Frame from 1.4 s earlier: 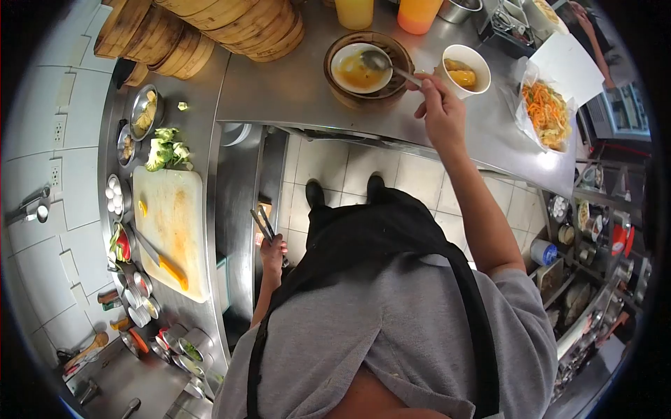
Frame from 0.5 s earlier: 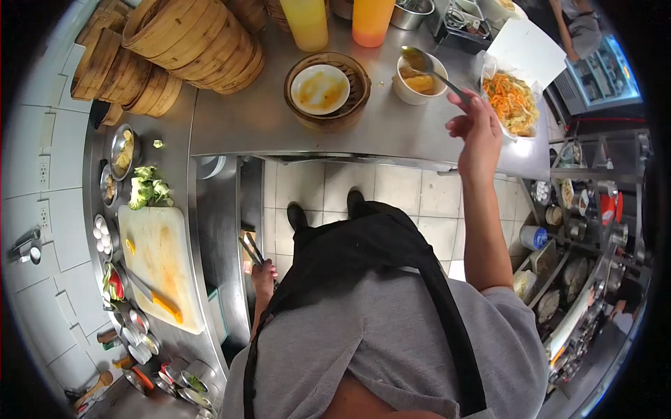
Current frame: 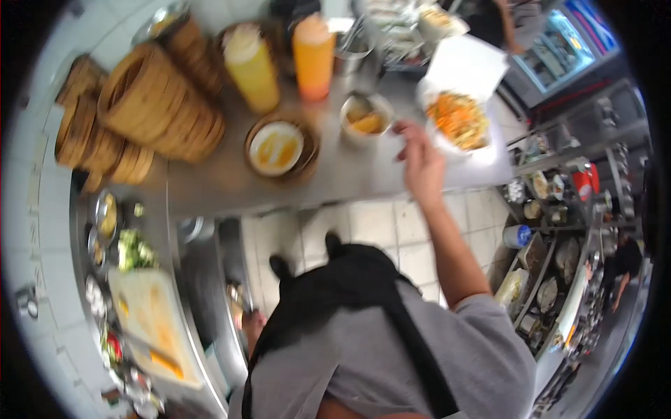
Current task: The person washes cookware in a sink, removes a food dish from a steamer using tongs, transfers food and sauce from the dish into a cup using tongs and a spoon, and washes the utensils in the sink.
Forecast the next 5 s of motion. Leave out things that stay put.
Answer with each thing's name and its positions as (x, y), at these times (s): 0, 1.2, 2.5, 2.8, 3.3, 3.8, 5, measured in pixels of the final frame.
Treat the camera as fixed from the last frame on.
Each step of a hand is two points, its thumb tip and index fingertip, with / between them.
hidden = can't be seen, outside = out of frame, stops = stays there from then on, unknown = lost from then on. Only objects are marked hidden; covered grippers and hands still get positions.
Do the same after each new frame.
metal spoon: (379, 113) (297, 132) (296, 147) (285, 160) (284, 159) (374, 103) (212, 190)
metal tongs: (240, 306) (237, 308) (240, 308) (240, 308) (242, 310) (239, 304) (263, 359)
left hand: (256, 308)/(256, 312) (255, 314)/(256, 318) (256, 314)/(256, 318) (257, 314)/(258, 316) (258, 315)/(258, 319) (258, 310)/(255, 314) (278, 361)/(282, 365)
right hand: (410, 134)/(400, 129) (323, 145)/(319, 141) (326, 149)/(320, 147) (317, 155)/(309, 156) (314, 156)/(306, 156) (418, 124)/(405, 120) (251, 174)/(236, 177)

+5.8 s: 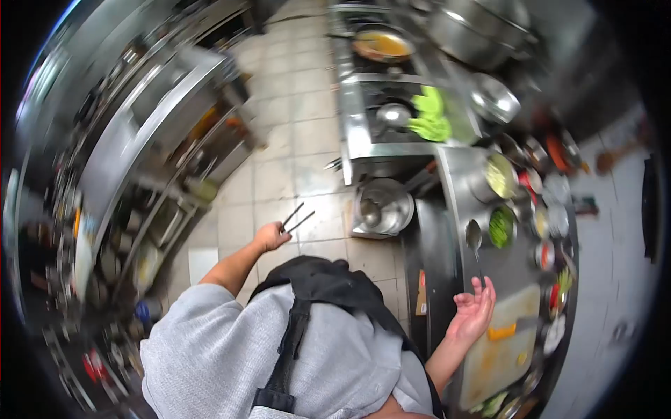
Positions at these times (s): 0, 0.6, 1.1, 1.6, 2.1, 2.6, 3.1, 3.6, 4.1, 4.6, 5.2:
metal spoon: (477, 251) (294, 164) (167, 96) hidden hidden hidden hidden hidden hidden hidden hidden
metal tongs: (296, 221) (211, 238) (168, 196) (138, 143) (134, 109) (130, 111) (153, 95) (166, 83) (164, 78) stops
left hand: (289, 237)/(281, 234) (219, 244)/(219, 252) (174, 201)/(175, 207) (145, 140)/(145, 145) (140, 108)/(138, 112) (134, 110)/(133, 114) (149, 90)/(154, 94) (163, 85)/(165, 87) (157, 80)/(160, 82) (159, 82)/(161, 83) (155, 83)/(156, 88)
right hand: (492, 290)/(487, 277) (306, 160)/(306, 160) (173, 86)/(174, 88) (144, 72)/(144, 76) (149, 84)/(150, 87) (144, 84)/(140, 82) (150, 91)/(152, 94) (166, 82)/(169, 81) (169, 77)/(170, 77) (167, 78)/(167, 79) (168, 74)/(167, 72)

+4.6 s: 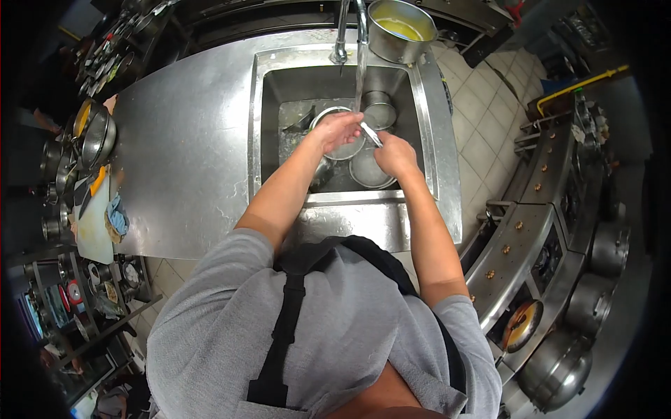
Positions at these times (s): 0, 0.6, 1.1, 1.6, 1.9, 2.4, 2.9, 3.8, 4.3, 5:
metal tongs: (370, 134) (374, 122) (365, 127) (407, 153) (466, 260) (424, 337) (379, 387) (254, 375) (284, 400) outside
left hand: (361, 116)/(362, 121) (350, 97)/(344, 105) (359, 102)/(358, 110) (327, 89)/(325, 96) (347, 67)/(333, 69) (333, 62)/(329, 52) (449, 210)/(457, 196) (363, 381)/(366, 379) (371, 409)/(373, 407) (389, 403)/(389, 398)
right hand: (382, 150)/(380, 140) (391, 137)/(392, 130) (385, 144)/(389, 137) (431, 172)/(430, 166) (457, 281)/(461, 277) (411, 351)/(414, 348) (367, 389)/(366, 387) (243, 354)/(241, 349) (271, 384)/(269, 378) outside

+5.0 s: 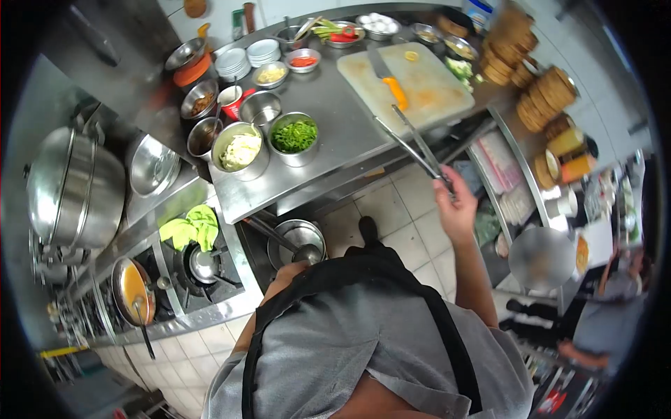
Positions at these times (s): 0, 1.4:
metal tongs: (416, 149) (288, 23)
left hand: (309, 275)/(308, 271) (366, 299)/(362, 305)
right hand: (433, 187)/(438, 173) (280, 86)/(271, 85)

